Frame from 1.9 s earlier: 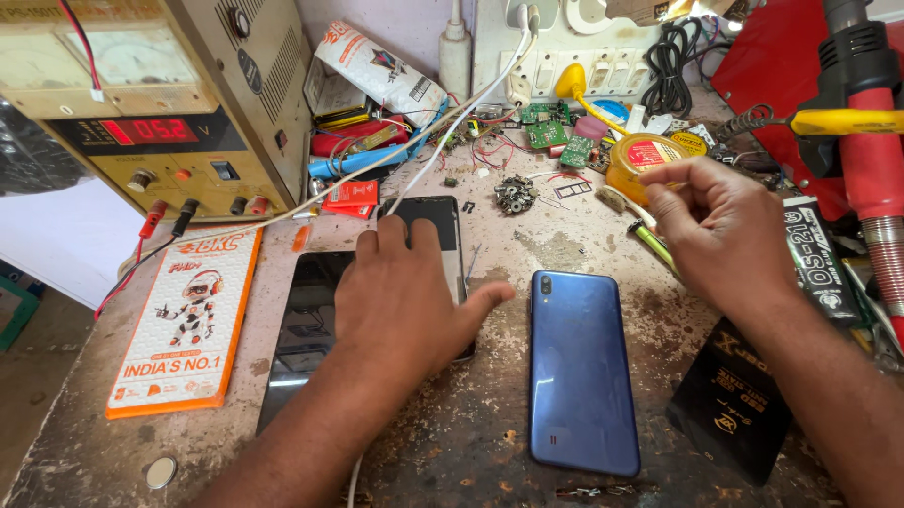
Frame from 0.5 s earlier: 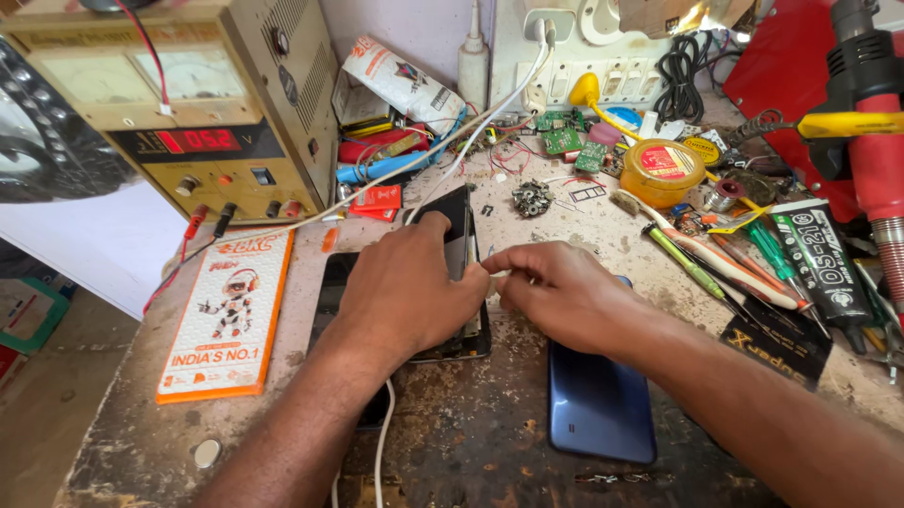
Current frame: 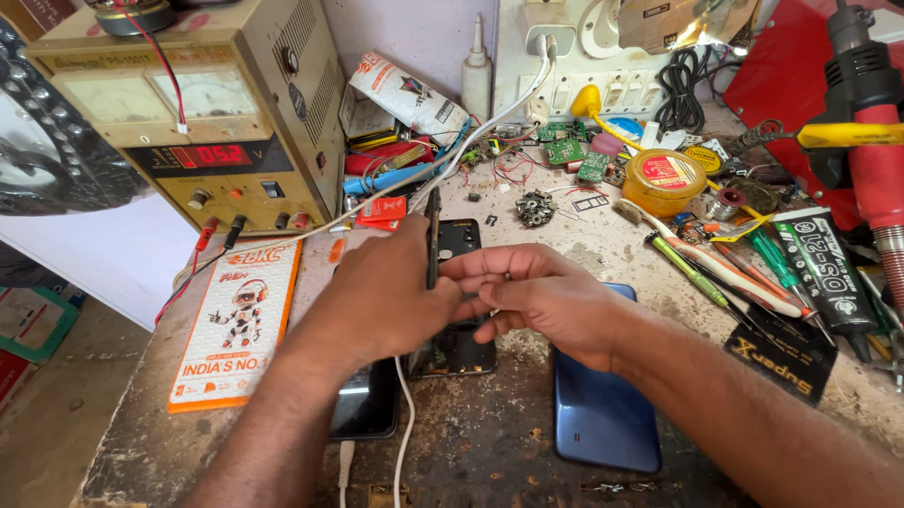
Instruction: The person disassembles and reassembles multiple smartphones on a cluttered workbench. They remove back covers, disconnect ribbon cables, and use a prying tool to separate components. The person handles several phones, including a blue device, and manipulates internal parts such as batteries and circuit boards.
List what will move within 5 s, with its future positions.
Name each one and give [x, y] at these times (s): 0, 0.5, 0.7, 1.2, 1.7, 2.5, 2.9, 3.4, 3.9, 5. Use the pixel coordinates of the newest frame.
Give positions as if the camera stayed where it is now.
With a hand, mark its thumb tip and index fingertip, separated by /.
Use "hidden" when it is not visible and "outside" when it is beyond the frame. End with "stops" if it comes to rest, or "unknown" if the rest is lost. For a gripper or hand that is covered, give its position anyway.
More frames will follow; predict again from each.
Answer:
opened smartphone with white battery label: [431, 268] [460, 252] [507, 255] [520, 240] [522, 225] [523, 222] [538, 224] [542, 249] stops
green phone motherboard: hidden [480, 185] [529, 181] [531, 171] [533, 165] [533, 170] [551, 178] [552, 182] [549, 181] [556, 181]
left hand: [444, 286]/[423, 252] [444, 248]/[462, 207] [494, 251]/[497, 211] [516, 246]/[485, 150] [519, 242]/[475, 131] [521, 245]/[469, 134] [526, 254]/[503, 146] [540, 263]/[512, 140] [538, 262]/[507, 140] [537, 271]/[530, 158]
right hand: [480, 291]/[447, 276] [525, 240]/[525, 208] [550, 229]/[561, 163] [570, 213]/[585, 142] [570, 206]/[589, 143] [580, 200]/[591, 144] [592, 197]/[610, 161] [602, 193]/[602, 159] [595, 185]/[601, 155] [546, 243]/[556, 228]

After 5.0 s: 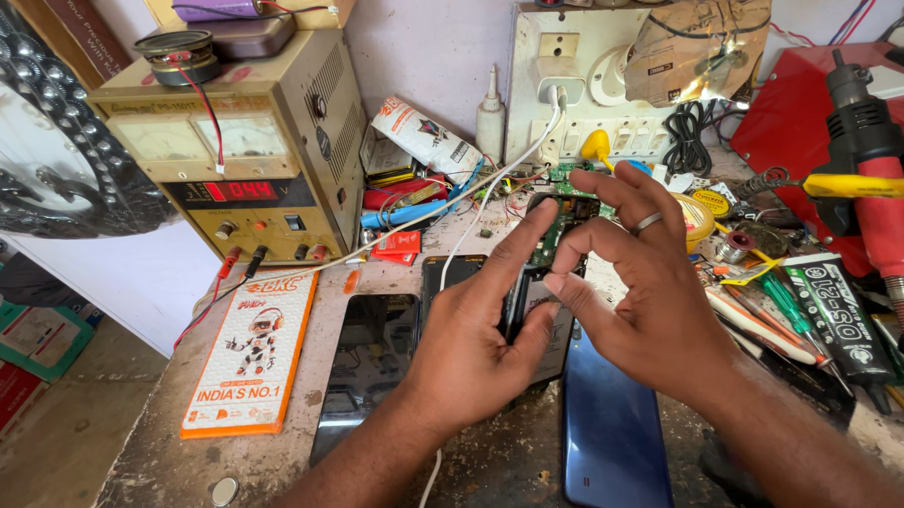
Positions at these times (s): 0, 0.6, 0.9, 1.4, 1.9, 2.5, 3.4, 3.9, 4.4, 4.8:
opened smartphone with white battery label: [544, 289] [542, 280] [554, 286] [554, 284] [562, 286] [541, 281] [523, 268] [521, 263] [506, 261] [506, 261]
green phone motherboard: [565, 226] [551, 215] [572, 229] [572, 237] [587, 241] [554, 226] [532, 270] [527, 267] [513, 259] [514, 261]
tiny phone camera module: hidden hidden hidden hidden hidden hidden [572, 262] [592, 279] [606, 291] [616, 299]
left hand: [545, 312]/[539, 205] [538, 294]/[512, 185] [546, 305]/[540, 203] [547, 310]/[525, 192] [553, 316]/[533, 195] [540, 297]/[513, 189] [511, 293]/[532, 245] [502, 290]/[525, 245] [495, 282]/[508, 241] [495, 285]/[511, 243]
right hand: [555, 285]/[564, 271] [584, 253]/[596, 186] [581, 250]/[595, 181] [586, 245]/[582, 205] [596, 268]/[598, 215] [566, 264]/[597, 188] [575, 287]/[587, 275] [568, 297]/[571, 281] [586, 286]/[578, 254] [624, 299]/[623, 291]

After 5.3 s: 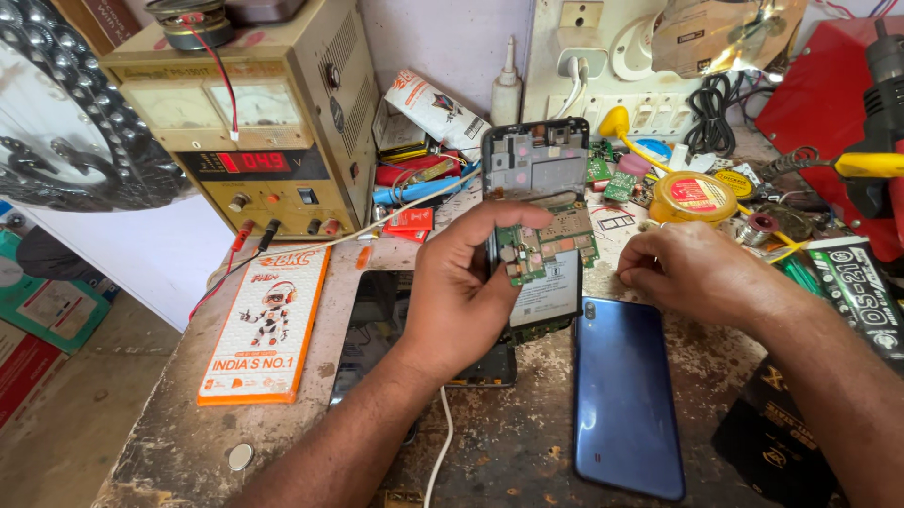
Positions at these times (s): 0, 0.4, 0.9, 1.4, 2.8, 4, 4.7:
green phone motherboard: [547, 241] [552, 244] [555, 243] [546, 248] [534, 248] [534, 256] [540, 245]
tiny phone camera module: [630, 256] [629, 233] [626, 198] [543, 263] [528, 272] stops
right hand: [624, 280]/[631, 274] [632, 233]/[641, 228] [637, 205]/[634, 191] [563, 280]/[551, 257] [543, 289]/[549, 270] stops

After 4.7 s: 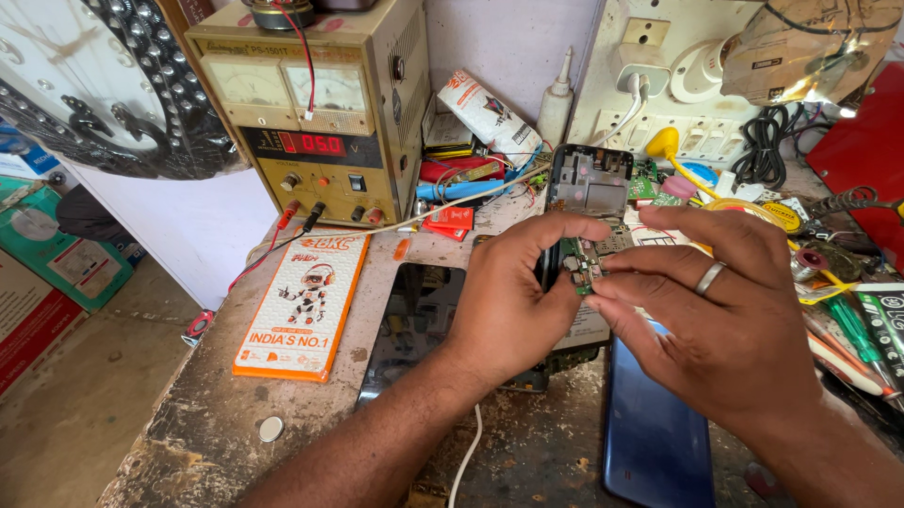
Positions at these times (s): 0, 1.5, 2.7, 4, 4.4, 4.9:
opened smartphone with white battery label: [582, 254] [626, 231] [625, 230] [669, 299] [672, 302] [669, 308]
green phone motherboard: [596, 258] [630, 267] [628, 265] [683, 237] [686, 237] [706, 246]
tiny phone camera module: [583, 281] [612, 295] [614, 292] hidden hidden hidden
left hand: [568, 274]/[596, 228] [569, 289]/[623, 249] [583, 286]/[623, 247] [657, 323]/[625, 175] [655, 327]/[650, 199] [655, 331]/[666, 212]
right hand: [601, 306]/[608, 289] [618, 322]/[633, 327] [634, 311]/[643, 326] [705, 255]/[767, 226] [704, 251]/[768, 218] [687, 275]/[710, 206]

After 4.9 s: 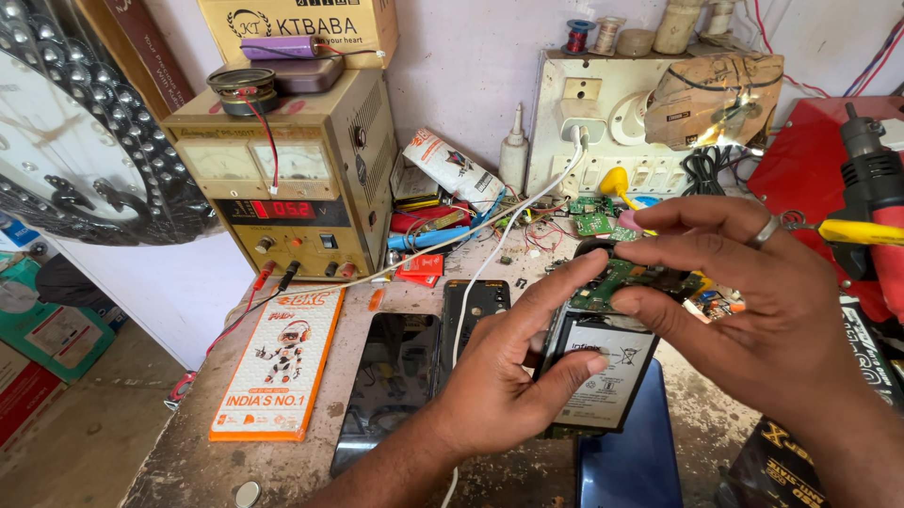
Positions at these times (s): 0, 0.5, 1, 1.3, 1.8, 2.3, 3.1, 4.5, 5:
opened smartphone with white battery label: [607, 341] [609, 346] [609, 346] [593, 339] [585, 336] [585, 347] [556, 327] [529, 312] [523, 313]
green phone motherboard: [631, 282] [626, 281] [625, 280] [600, 263] [591, 264] [589, 275] [549, 249] [512, 242] [511, 241]
left hand: [600, 363]/[594, 254] [598, 365]/[590, 255] [598, 367]/[580, 248] [590, 349]/[546, 224] [581, 345]/[551, 239] [584, 354]/[564, 258] [552, 318]/[517, 239] [494, 266]/[504, 263] [509, 280]/[514, 267]
right hand: [619, 310]/[630, 247] [633, 311]/[652, 261] [625, 289]/[657, 238] [653, 261]/[655, 209] [643, 268]/[627, 229] [614, 277]/[605, 243] [600, 270]/[579, 274] [573, 335]/[555, 293] [558, 357]/[541, 321]

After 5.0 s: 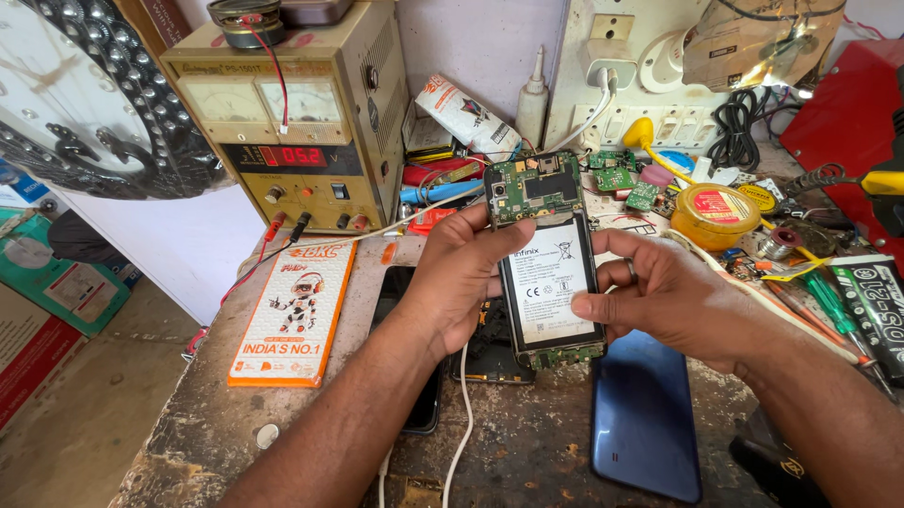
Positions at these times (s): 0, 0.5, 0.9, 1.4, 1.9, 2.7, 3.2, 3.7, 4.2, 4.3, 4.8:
opened smartphone with white battery label: [545, 260] [547, 260] [542, 268] [609, 269] [511, 299] [496, 305] stops
green phone motherboard: [533, 188] [536, 185] [530, 195] [585, 195] [511, 237] [495, 253] [495, 253] [495, 253] [495, 253] [495, 253] hidden
blue smartphone: [643, 406] [643, 406] [643, 406] [643, 406] [643, 406] [643, 406] [640, 398] [652, 321] [600, 266] [600, 266] [577, 222]
white charging cable: [463, 360] [463, 360] [463, 360] [477, 267] [427, 304] [434, 308] [471, 282] stops
left hand: [530, 227]/[535, 215] [523, 222]/[535, 214] [524, 228]/[531, 217] [499, 230]/[465, 217] [453, 236]/[437, 245] [455, 244]/[444, 231] [646, 441]/[584, 352] [660, 359]/[660, 318] [605, 303]/[611, 285] [606, 295]/[612, 278] [549, 222]/[576, 224]
right hand: [577, 306]/[560, 272] [579, 309]/[557, 274] [575, 321]/[543, 279] [633, 273]/[616, 244] [527, 301]/[527, 286] [598, 265]/[624, 232] [639, 402]/[636, 305] [673, 266]/[660, 221] [615, 282]/[606, 250] [620, 271]/[608, 247] [626, 249]/[594, 213]

